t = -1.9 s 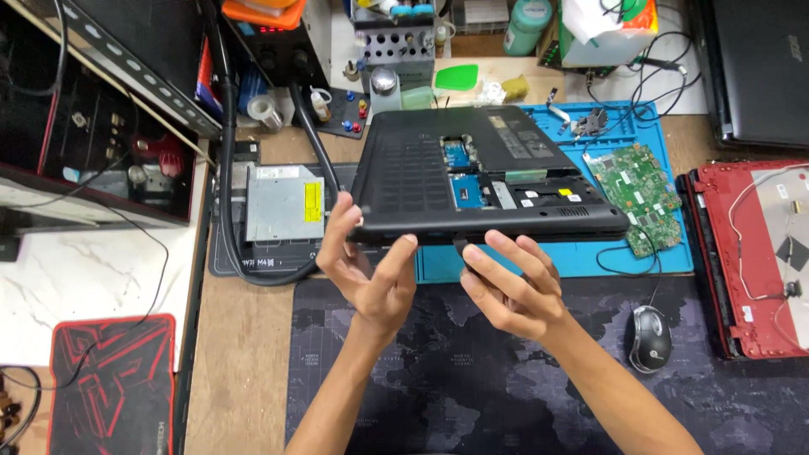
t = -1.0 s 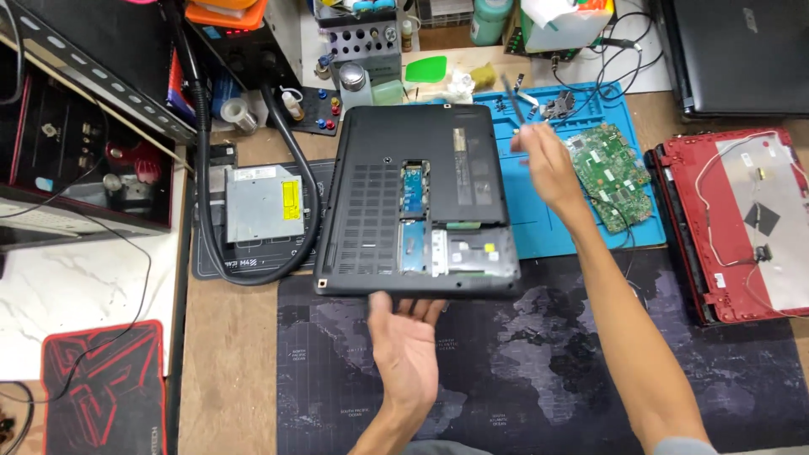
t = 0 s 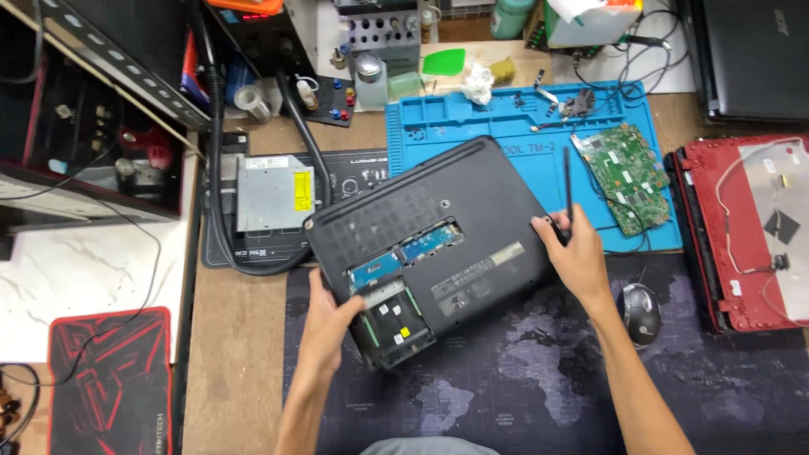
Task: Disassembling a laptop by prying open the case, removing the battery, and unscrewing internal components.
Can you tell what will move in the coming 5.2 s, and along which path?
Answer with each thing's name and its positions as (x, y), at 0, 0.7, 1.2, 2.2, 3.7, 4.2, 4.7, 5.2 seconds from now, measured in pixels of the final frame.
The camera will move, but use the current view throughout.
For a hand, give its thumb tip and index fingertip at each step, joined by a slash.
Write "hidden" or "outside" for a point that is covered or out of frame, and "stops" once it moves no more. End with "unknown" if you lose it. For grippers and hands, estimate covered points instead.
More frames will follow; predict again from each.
laptop body with motherboard: (432, 253) (458, 228) (459, 225) (466, 221) (459, 224) stops
black laptop bottom case: (432, 250) (459, 225) (460, 221) (470, 215) (459, 224) stops
thin black pry tool: (568, 187) (595, 192) (593, 175) (602, 160) (595, 188) (516, 148) (389, 122) (362, 43)
left hand: (366, 304)/(341, 261) (375, 246)/(350, 197) (379, 246)/(361, 198) (381, 247)/(372, 200) (365, 240)/(348, 225) (353, 237)/(348, 224) (351, 237)/(348, 223) (346, 236)/(347, 224)
right hand: (537, 221)/(564, 233) (562, 221)/(588, 235) (562, 214)/(585, 218) (578, 194)/(593, 199) (567, 217)/(592, 231) (496, 174)/(482, 172) (402, 104)/(401, 86) (353, 42)/(357, 45)

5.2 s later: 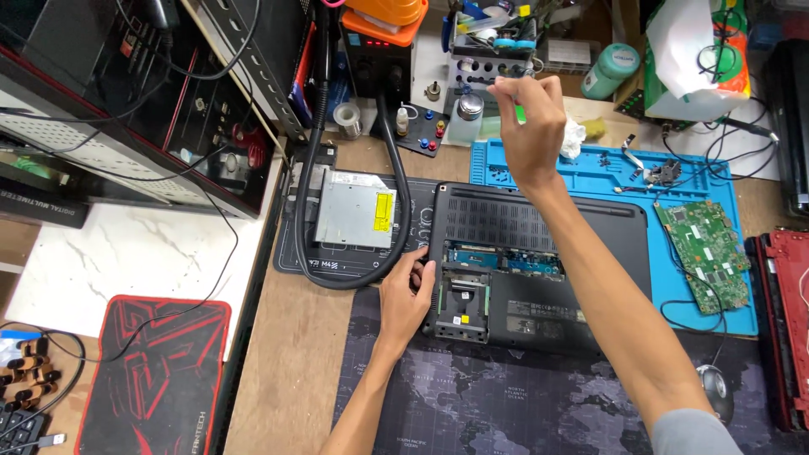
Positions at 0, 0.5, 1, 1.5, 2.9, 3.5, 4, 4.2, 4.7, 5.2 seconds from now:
black L-shaped access panel: (316, 183) (316, 183) (316, 183) (316, 183) (356, 216) (437, 210) (529, 243) (525, 251) (506, 230) (526, 195)
silver optical drive with yellow label: (355, 210) (355, 210) (355, 210) (355, 210) (321, 186) (331, 198) (361, 211) stops
left hand: (431, 265)/(430, 253) (430, 265)/(429, 252) (429, 264)/(429, 252) (403, 258)/(401, 245) (332, 212)/(302, 210) (360, 222)/(311, 214) (423, 238)/(395, 194) (478, 242)/(472, 205) (450, 268)/(451, 259) (454, 372)/(451, 351)
right hand: (492, 86)/(496, 90) (479, 83)/(481, 94) (479, 75)/(486, 87) (475, 90)/(480, 75) (373, 238)/(374, 206) (505, 191)/(501, 189) (617, 284)/(595, 266) (606, 296)/(575, 280) (551, 268)/(573, 217) (571, 219)/(581, 201)

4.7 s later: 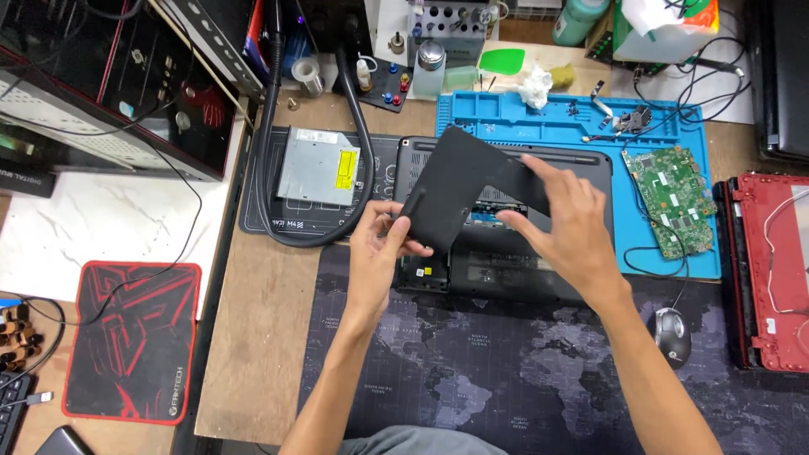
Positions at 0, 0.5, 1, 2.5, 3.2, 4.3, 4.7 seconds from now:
black L-shaped access panel: (461, 179) (487, 146) (497, 147) (484, 187) (469, 187) stops
left hand: (403, 218)/(406, 210) (413, 321)/(412, 303) (433, 299)/(424, 281) (400, 206)/(406, 188) (405, 204)/(410, 187) (422, 198)/(413, 183) (443, 218)/(408, 184)
right hand: (504, 215)/(525, 162) (530, 168)/(542, 150) (535, 161)/(550, 139) (502, 226)/(538, 200) (492, 230)/(520, 202) (439, 277)/(471, 220) (430, 279)/(469, 220)

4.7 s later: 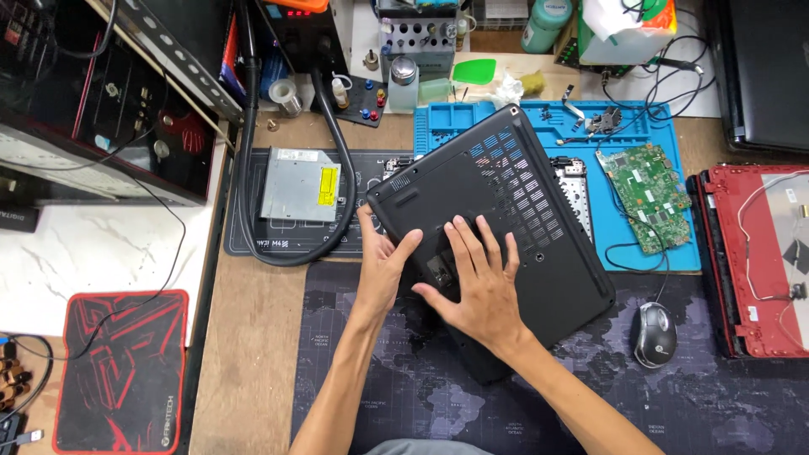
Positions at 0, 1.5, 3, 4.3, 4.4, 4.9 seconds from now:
black L-shaped access panel: (440, 202) (443, 209) (438, 223) (446, 233) (446, 234) (440, 234)
left hand: (420, 228)/(384, 197) (425, 193)/(417, 192) (445, 178)/(423, 188) (434, 182)/(431, 179) stops
right hand: (412, 289)/(445, 229) (412, 291)/(445, 232) (418, 244)/(472, 187) (473, 223)/(537, 146) (473, 226)/(533, 144) (469, 227)/(524, 151)

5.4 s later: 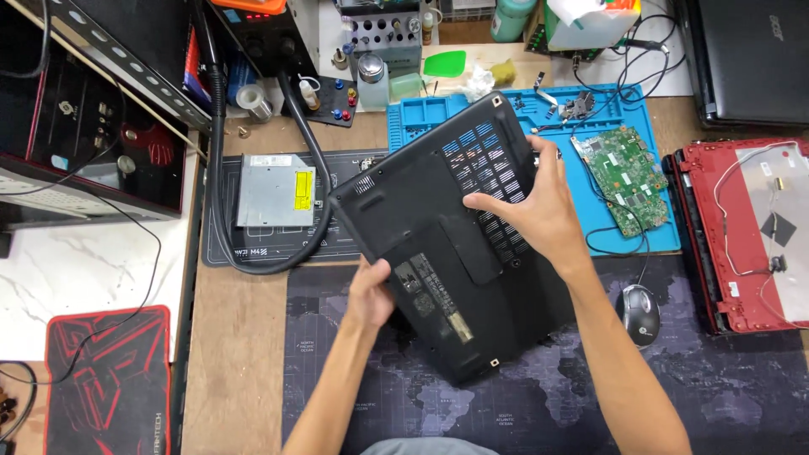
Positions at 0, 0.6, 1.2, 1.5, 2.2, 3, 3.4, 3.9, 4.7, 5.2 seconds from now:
black laptop bottom case: (458, 240) (445, 222) (431, 204) (432, 206) (431, 202) (447, 222) (428, 221) (398, 184) (354, 298) (286, 299)
black L-shaped access panel: (423, 215) (407, 187) (393, 171) (393, 172) (391, 161) (481, 232) (441, 254) (385, 235) (312, 301) (242, 297)
thin black cable: (161, 245) (161, 245) (161, 245) (161, 245) (161, 245) (161, 245) (161, 245) (161, 245) (161, 245) (107, 299)
left hand: (388, 263)/(382, 228) (402, 240)/(383, 219) (403, 227)/(382, 207) (403, 228)/(383, 204) (386, 228)/(367, 210) (447, 273)/(505, 293) (388, 276)/(366, 239) (330, 337)/(353, 280) (210, 297)/(254, 296) (108, 304)/(107, 310)
right hand: (466, 204)/(526, 141) (459, 224)/(527, 118) (435, 229)/(512, 114) (436, 229)/(493, 131) (474, 228)/(531, 135) (611, 177)/(507, 159) (586, 242)/(528, 214) (459, 327)/(455, 259) (474, 279)/(482, 244) (387, 287)/(397, 245)

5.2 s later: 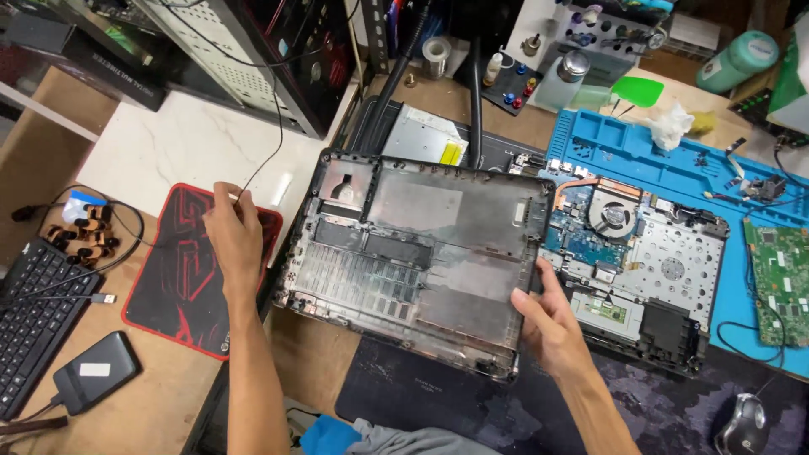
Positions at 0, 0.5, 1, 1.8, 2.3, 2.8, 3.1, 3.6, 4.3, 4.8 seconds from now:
black laptop bottom case: (415, 263) (272, 217) (251, 199) (218, 187) stops
black L-shaped access panel: (373, 243) (249, 203) (214, 186) (192, 178) stops
thin black cable: (243, 190) (219, 204) (145, 203) (252, 211) (277, 174) stops
left hand: (245, 195)/(242, 200) (213, 206)/(215, 207) (138, 215)/(133, 216) (253, 225)/(246, 212) (357, 216)/(350, 199) (505, 214)/(508, 202) (499, 224)/(511, 205) (513, 228)/(522, 205) (540, 197)/(548, 172) (528, 184)/(539, 156)
right hand: (516, 294)/(530, 255) (344, 244)/(360, 209) (322, 227)/(342, 198) (301, 236)/(311, 199) (461, 244)/(450, 227) (663, 294)/(693, 275) (702, 315)/(724, 304) (698, 309)/(707, 309) (709, 312)/(711, 310) (707, 312)/(710, 313)

